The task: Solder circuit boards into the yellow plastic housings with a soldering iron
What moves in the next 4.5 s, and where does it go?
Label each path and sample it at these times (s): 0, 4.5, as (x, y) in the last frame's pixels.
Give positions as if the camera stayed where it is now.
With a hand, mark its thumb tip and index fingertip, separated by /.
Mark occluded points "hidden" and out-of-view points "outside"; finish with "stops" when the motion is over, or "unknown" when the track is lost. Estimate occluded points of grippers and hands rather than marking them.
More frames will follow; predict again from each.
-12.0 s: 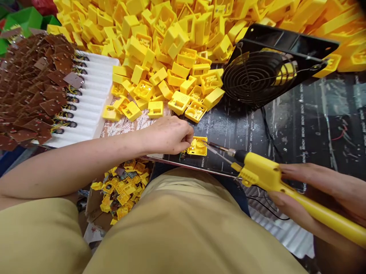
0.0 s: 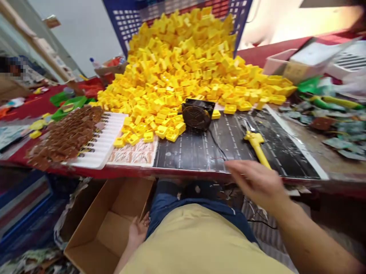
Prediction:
left hand: (140, 215)/(146, 211) (249, 179)/(245, 142)
right hand: (231, 171)/(223, 166) (236, 160)/(225, 132)

